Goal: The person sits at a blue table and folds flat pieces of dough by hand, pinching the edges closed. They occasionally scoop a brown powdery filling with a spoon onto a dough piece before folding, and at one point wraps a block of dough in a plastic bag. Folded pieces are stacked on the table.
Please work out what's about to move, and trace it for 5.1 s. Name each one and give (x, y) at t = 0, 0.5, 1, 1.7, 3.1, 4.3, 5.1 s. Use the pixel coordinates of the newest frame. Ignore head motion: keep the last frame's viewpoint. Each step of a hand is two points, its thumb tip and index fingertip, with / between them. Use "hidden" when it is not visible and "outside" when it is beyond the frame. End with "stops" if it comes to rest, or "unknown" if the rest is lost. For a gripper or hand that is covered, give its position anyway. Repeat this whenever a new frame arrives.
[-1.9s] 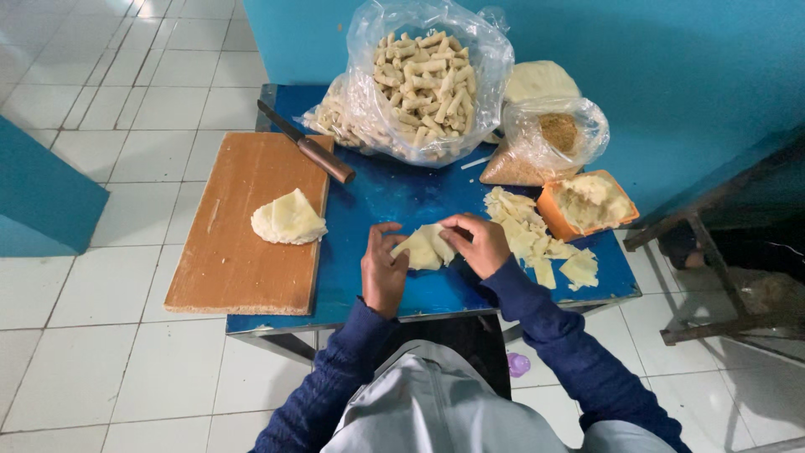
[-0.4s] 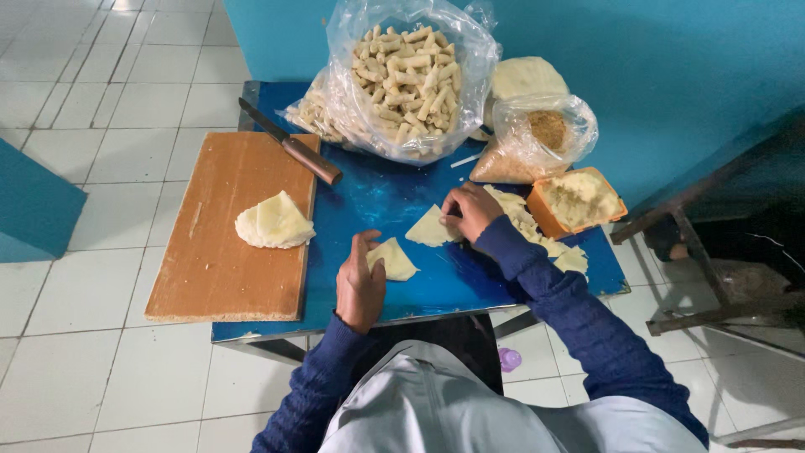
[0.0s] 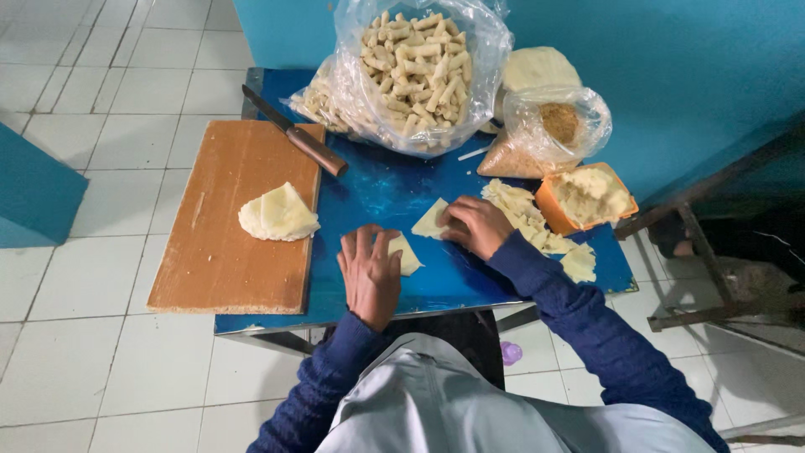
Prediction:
thin dough sheet: (431, 221) (432, 233) (402, 230) (429, 218) (428, 213) stops
thin dough sheet: (402, 255) (402, 255) (402, 255) (402, 255) (402, 255) (412, 246) (414, 238)
thin dough sheet: (402, 257) (402, 257) (402, 257) (402, 257) (402, 257) (412, 246) (413, 238)
thin dough sheet: (402, 257) (402, 257) (402, 257) (402, 257) (402, 257) (412, 246) (413, 238)
left hand: (396, 257)/(394, 234) (431, 233)/(411, 215) (400, 244)/(387, 211) (425, 236)/(403, 210) (382, 257)/(364, 241) (414, 248)/(394, 226) (422, 246)/(412, 238)
right hand: (444, 236)/(446, 223) (442, 227)/(441, 232) (459, 201)/(459, 197) (445, 222)/(443, 222) (455, 214)/(456, 202) (428, 242)/(425, 240) (426, 248)/(422, 245)

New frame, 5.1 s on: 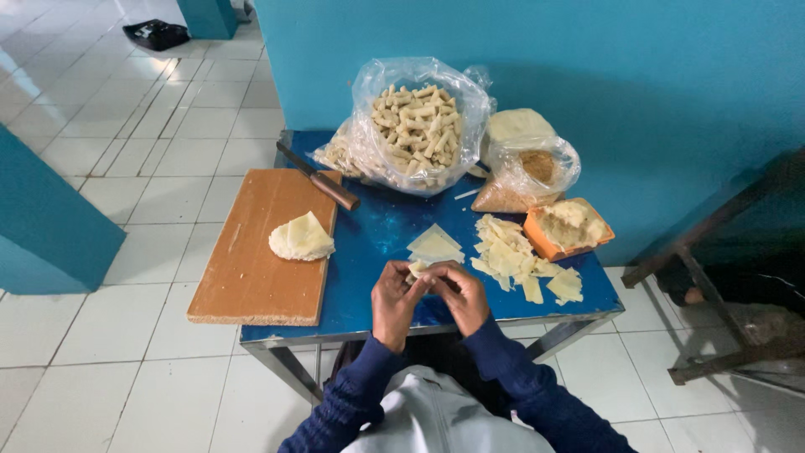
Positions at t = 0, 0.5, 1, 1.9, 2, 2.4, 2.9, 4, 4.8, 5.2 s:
thin dough sheet: (419, 269) (438, 268) (431, 248) stops
thin dough sheet: (418, 269) (413, 276) (389, 269) (417, 269) (413, 266) (423, 277) (452, 259) (438, 255) stops
thin dough sheet: (418, 269) (413, 276) (389, 270) (416, 270) (412, 267) (420, 279) (406, 272) (427, 275) (442, 276) (442, 269)
left hand: (426, 277)/(417, 271) (405, 274)/(404, 273) (375, 273)/(377, 266) (407, 275)/(405, 267) (406, 275)/(407, 270) (418, 279)/(415, 279) (389, 280)/(387, 274) (407, 289)/(426, 266) (435, 282)/(423, 251) (442, 311)/(443, 282)
right hand: (430, 279)/(426, 277) (455, 272)/(450, 271) (446, 255)/(443, 251) (416, 290)/(423, 269) (423, 278)/(423, 270) (429, 285)/(427, 286) (476, 256)/(475, 256) (455, 270)/(445, 270) (457, 284)/(467, 275) (455, 281)/(462, 266)

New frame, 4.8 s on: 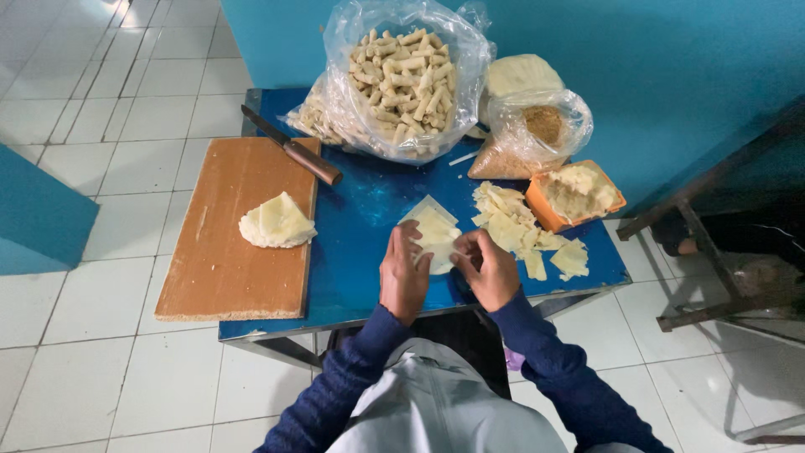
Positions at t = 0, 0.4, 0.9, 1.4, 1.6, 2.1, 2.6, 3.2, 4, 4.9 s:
left hand: (429, 255)/(416, 223) (437, 285)/(437, 255) (441, 292)/(435, 257) (441, 289)/(434, 257) (442, 289)/(436, 257) (444, 288)/(437, 258) (444, 288)/(437, 257) (444, 286)/(439, 256) (438, 274)/(427, 242) (440, 270)/(427, 251)
right hand: (452, 256)/(463, 245) (450, 253)/(458, 237) (613, 197)/(580, 185) (571, 192)/(560, 182) (570, 194)/(557, 187) (559, 191)/(556, 194) (568, 200)/(560, 202) (587, 192)/(572, 192) (477, 223)/(450, 210) (470, 231)/(423, 216)

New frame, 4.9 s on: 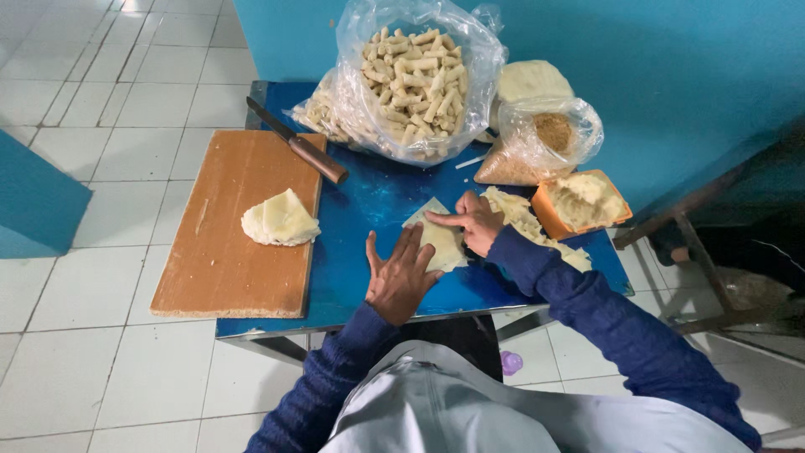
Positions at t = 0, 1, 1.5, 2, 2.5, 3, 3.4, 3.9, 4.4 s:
white plastic spoon: hidden hidden hidden (550, 150) (576, 129) (562, 130) (557, 126) (551, 172) (461, 257)
left hand: (440, 273)/(428, 253) (435, 270)/(429, 250) (430, 261)/(427, 245) (427, 262)/(407, 246) (425, 267)/(408, 253) (424, 265)/(412, 253) (424, 267)/(419, 251) (421, 264)/(415, 247) (419, 263)/(410, 245)
right hand: (471, 235)/(424, 218) (488, 237)/(434, 223) (535, 201)/(509, 198) (561, 158)/(561, 152) (588, 134)/(587, 131) (575, 132)/(575, 128) (569, 125)/(566, 121) (579, 193)/(571, 180) (491, 263)/(484, 256)

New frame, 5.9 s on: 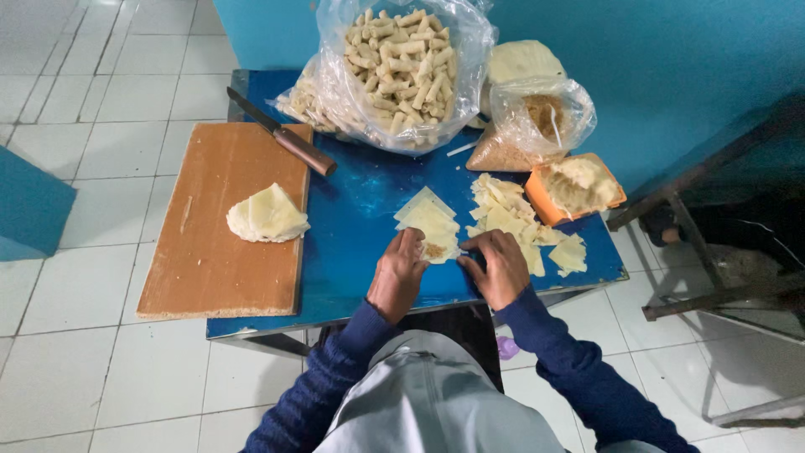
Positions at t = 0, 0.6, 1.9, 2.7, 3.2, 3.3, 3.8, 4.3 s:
left hand: (425, 261)/(421, 237) (427, 263)/(430, 249) (424, 251)/(422, 242) (424, 246)/(424, 244) (419, 234)/(421, 234) (419, 235)/(422, 234) (419, 232)/(420, 223) (421, 240)/(420, 237)
right hand: (462, 259)/(466, 247) (452, 263)/(444, 247) (461, 246)/(432, 236) (452, 244)/(440, 228) (435, 244)/(432, 239) (438, 243)/(436, 236) stops

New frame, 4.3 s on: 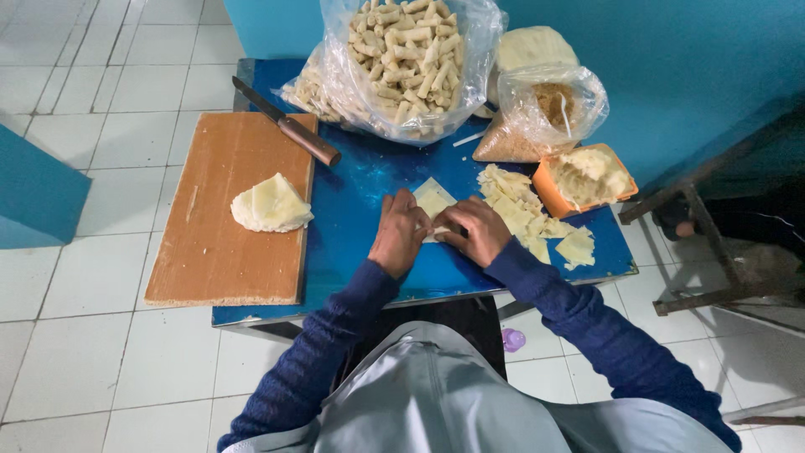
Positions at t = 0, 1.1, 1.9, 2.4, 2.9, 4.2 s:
white plastic spoon: (566, 113) (566, 113) (565, 111) (555, 106) (555, 137) (561, 132)
thin dough sheet: (434, 234) (436, 202) hidden hidden hidden hidden
left hand: (427, 232)/(426, 228) (430, 266)/(435, 241) (430, 266)/(437, 242) (425, 265)/(434, 242) (419, 243)/(406, 231) (419, 237)/(417, 217)
right hand: (441, 237)/(441, 224) (436, 214)/(419, 181) (558, 123)/(576, 115) (557, 102)/(555, 98) (574, 155)/(572, 145) (585, 151)/(582, 149)

